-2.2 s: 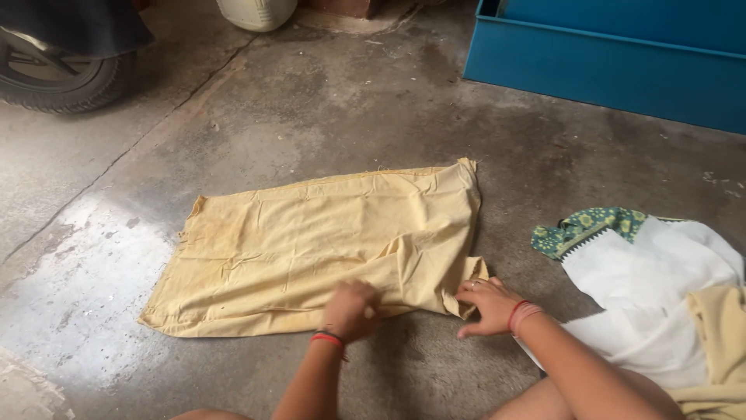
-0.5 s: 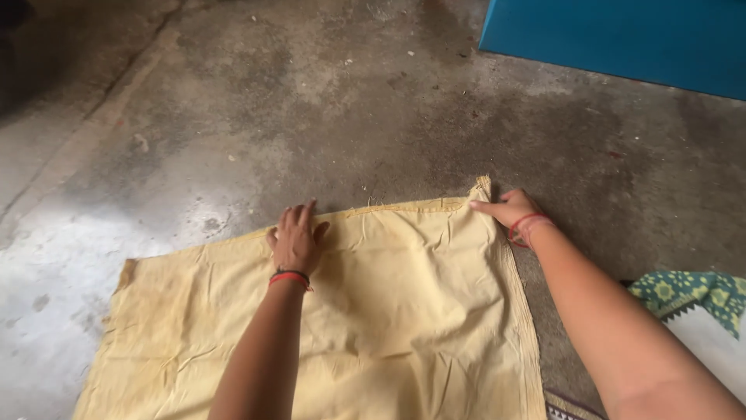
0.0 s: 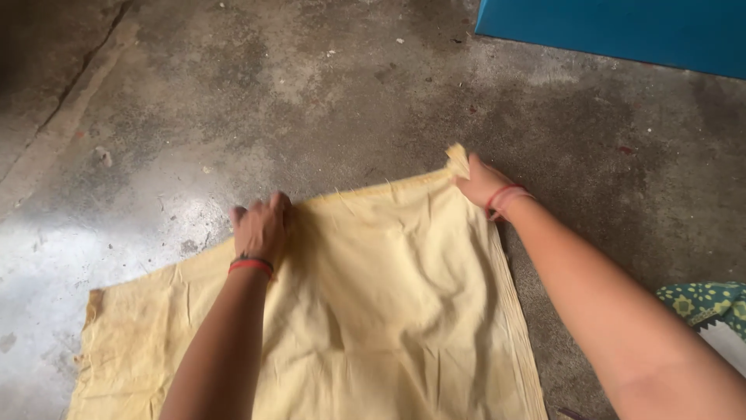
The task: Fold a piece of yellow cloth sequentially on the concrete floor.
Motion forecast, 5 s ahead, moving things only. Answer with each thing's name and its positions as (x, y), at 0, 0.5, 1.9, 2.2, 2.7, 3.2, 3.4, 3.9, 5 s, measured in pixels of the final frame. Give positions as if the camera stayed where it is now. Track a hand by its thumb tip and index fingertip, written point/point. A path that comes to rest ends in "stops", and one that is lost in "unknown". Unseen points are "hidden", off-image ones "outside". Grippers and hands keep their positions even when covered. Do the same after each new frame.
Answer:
pale yellow frayed cloth: (326, 338) (329, 304) (293, 322) (295, 334) (297, 348) (314, 331) (317, 345) (321, 354) (331, 313)
left hand: (287, 206)/(283, 208) (322, 236)/(303, 204) (400, 352)/(398, 339) (436, 365)/(418, 347) outside/(585, 380) outside outside outside (400, 365)/(381, 316)
right hand: (452, 178)/(468, 163) (468, 186)/(508, 156) (465, 349)/(475, 359) (467, 356)/(468, 364) (561, 341)/(558, 327) (525, 386)/(522, 364) outside/(533, 385) outside/(563, 356) (439, 356)/(442, 304)

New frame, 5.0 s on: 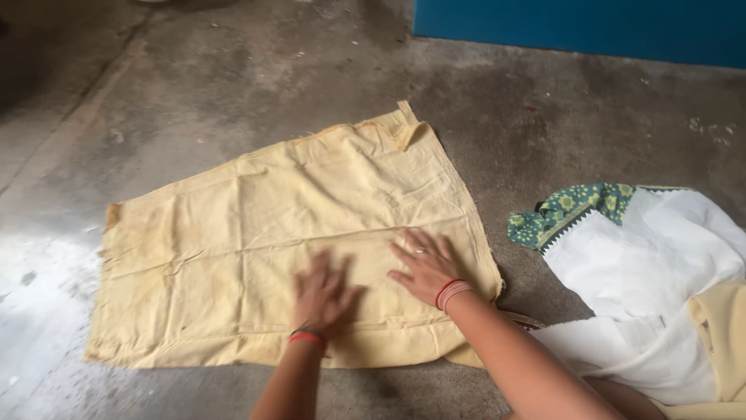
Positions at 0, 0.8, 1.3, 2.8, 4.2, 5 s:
pale yellow frayed cloth: (305, 245) (299, 274) (299, 274) (317, 246) (298, 254) (305, 249)
left hand: (361, 286)/(346, 254) (256, 361)/(236, 331) (280, 385)/(274, 366) (233, 264)/(225, 243) (473, 374)/(472, 354) (433, 334)/(430, 332)
right hand: (389, 269)/(391, 236) (323, 292)/(348, 251) (234, 347)/(286, 313) (283, 274)/(280, 240) (516, 347)/(515, 320) (486, 330)/(499, 312)

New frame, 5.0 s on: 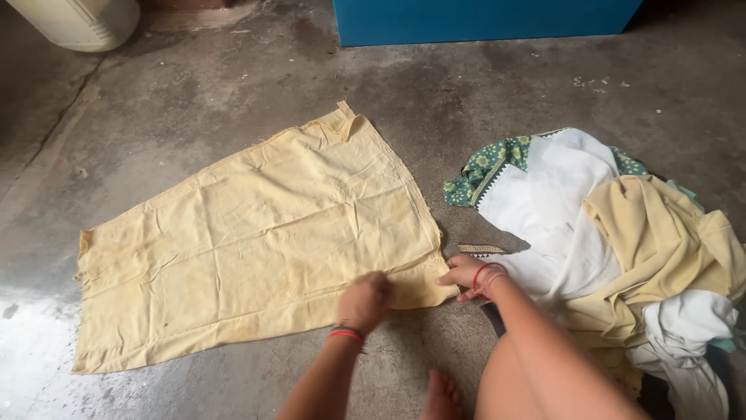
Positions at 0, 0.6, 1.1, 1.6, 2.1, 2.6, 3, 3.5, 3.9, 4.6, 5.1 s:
pale yellow frayed cloth: (268, 239) (267, 241) (269, 238) (266, 260) (268, 225) (259, 227) (261, 217) (260, 212) (274, 220) (268, 218) (269, 223)
left hand: (389, 289)/(387, 289) (364, 336)/(362, 299) (366, 302)/(368, 282) (294, 301)/(276, 286) (312, 262)/(310, 246) (305, 215)/(301, 197) (253, 180)/(250, 173) (263, 189)/(251, 176) (263, 190)/(248, 185) (259, 183)/(244, 171) (209, 197)/(202, 188)
right hand: (436, 282)/(447, 268) (444, 280)/(455, 277) (386, 297)/(378, 289) (380, 273)/(388, 253) (325, 271)/(318, 251) (320, 215)/(313, 198) (319, 185)/(310, 171) (299, 215)/(284, 202) (336, 122)/(336, 105) (333, 119)/(332, 100) (283, 174)/(283, 154)

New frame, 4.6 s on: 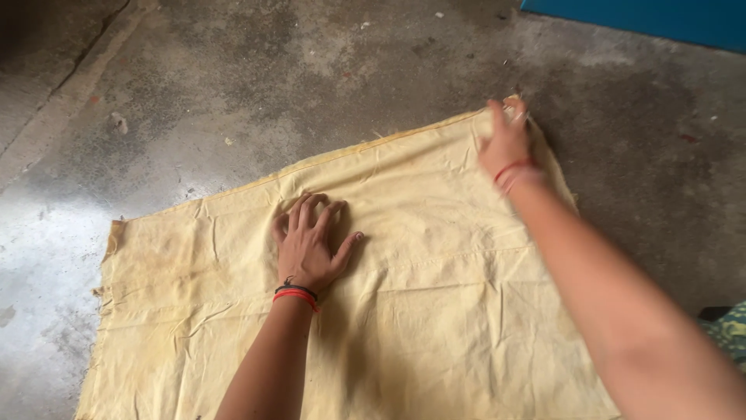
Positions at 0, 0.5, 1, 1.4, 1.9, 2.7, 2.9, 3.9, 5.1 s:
pale yellow frayed cloth: (361, 292) (364, 289) (375, 289) (385, 280) (370, 281) (361, 297) (366, 284) (360, 295) (367, 301)
left hand: (361, 232)/(341, 203) (283, 217)/(276, 198) (242, 263)/(239, 243) (281, 287)/(273, 264) (273, 339)/(251, 305) outside outside outside outside
right hand: (482, 137)/(491, 107) (392, 211)/(399, 179) (340, 283)/(337, 238) (348, 281)/(348, 239) (482, 327)/(505, 286) outside/(533, 394) outside outside unknown

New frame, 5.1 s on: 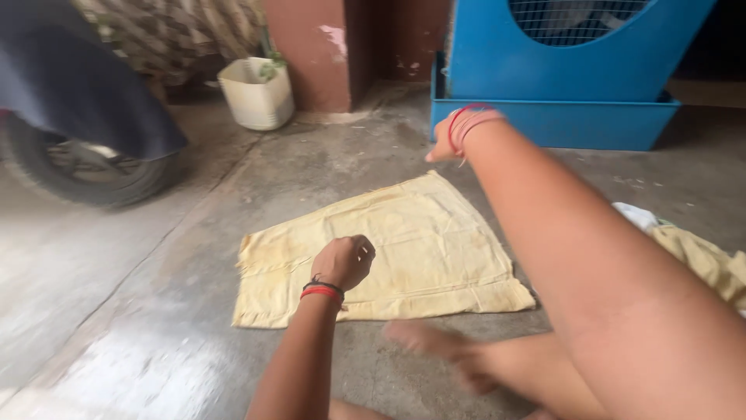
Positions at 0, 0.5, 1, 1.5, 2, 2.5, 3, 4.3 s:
left hand: (367, 253)/(372, 256) (353, 257)/(358, 260) (417, 285)/(416, 284) (378, 300)/(374, 287) (371, 303)/(365, 300) (372, 300)/(351, 278) (372, 301)/(352, 279) (390, 319)/(405, 315)
right hand: (434, 161)/(456, 148) (415, 213)/(418, 197) (460, 256)/(456, 244) (465, 273)/(460, 261) (462, 299)/(444, 274) (440, 298)/(437, 274) (439, 295)/(435, 269) (519, 313)/(499, 297)

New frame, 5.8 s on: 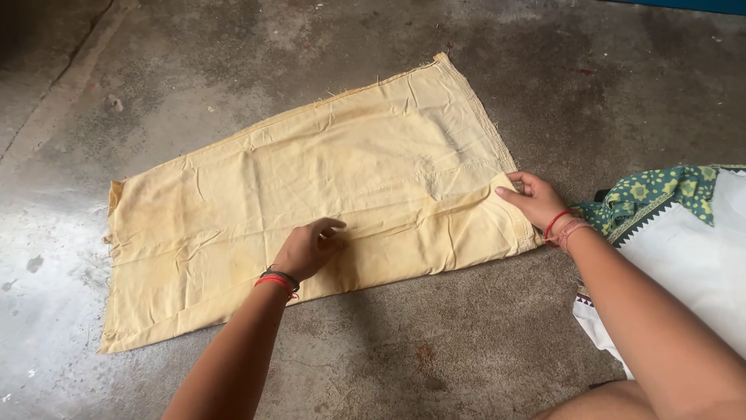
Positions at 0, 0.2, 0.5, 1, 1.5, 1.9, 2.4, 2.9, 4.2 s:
pale yellow frayed cloth: (321, 196) (319, 200) (320, 185) (315, 193) (336, 194) (338, 200) (344, 202) (325, 204) (342, 199)
left hand: (340, 243)/(341, 227) (336, 235)/(339, 227) (338, 202)/(340, 198) (313, 226)/(315, 218) (162, 294)/(161, 280) (151, 302)/(145, 297) (149, 303)/(144, 283) (143, 337)/(158, 307) (122, 295)/(103, 301)
right hand: (499, 194)/(502, 181) (506, 182)/(506, 182) (515, 170)/(523, 166) (491, 183)/(502, 167) (342, 263)/(343, 233) (321, 261)/(328, 218) (327, 269)/(333, 224) (375, 296)/(356, 254) (351, 266)/(355, 223)

